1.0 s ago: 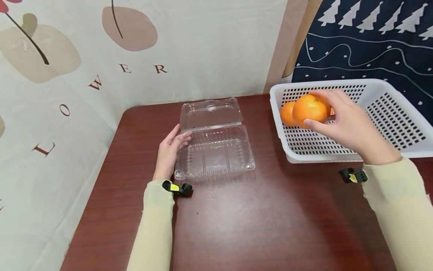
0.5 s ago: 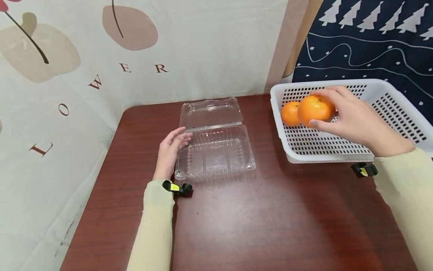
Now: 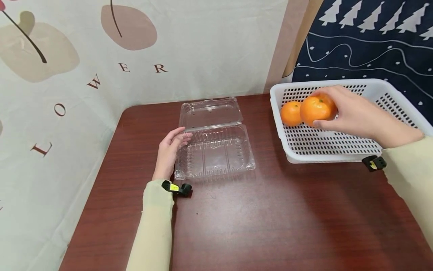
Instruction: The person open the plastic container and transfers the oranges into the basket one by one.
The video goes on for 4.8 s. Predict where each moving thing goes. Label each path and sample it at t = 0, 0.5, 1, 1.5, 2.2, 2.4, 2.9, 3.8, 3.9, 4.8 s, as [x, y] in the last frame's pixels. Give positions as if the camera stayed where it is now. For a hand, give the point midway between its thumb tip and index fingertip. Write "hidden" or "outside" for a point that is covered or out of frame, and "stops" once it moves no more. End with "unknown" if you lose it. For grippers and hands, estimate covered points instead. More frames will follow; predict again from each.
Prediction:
orange: [318, 111] [315, 112] [310, 116] [311, 118] [310, 124] [311, 126] [312, 128] [309, 130] stops
right hand: [306, 111] [303, 110] [300, 115] [300, 118] [300, 122] [301, 123] [302, 125] [298, 129] stops

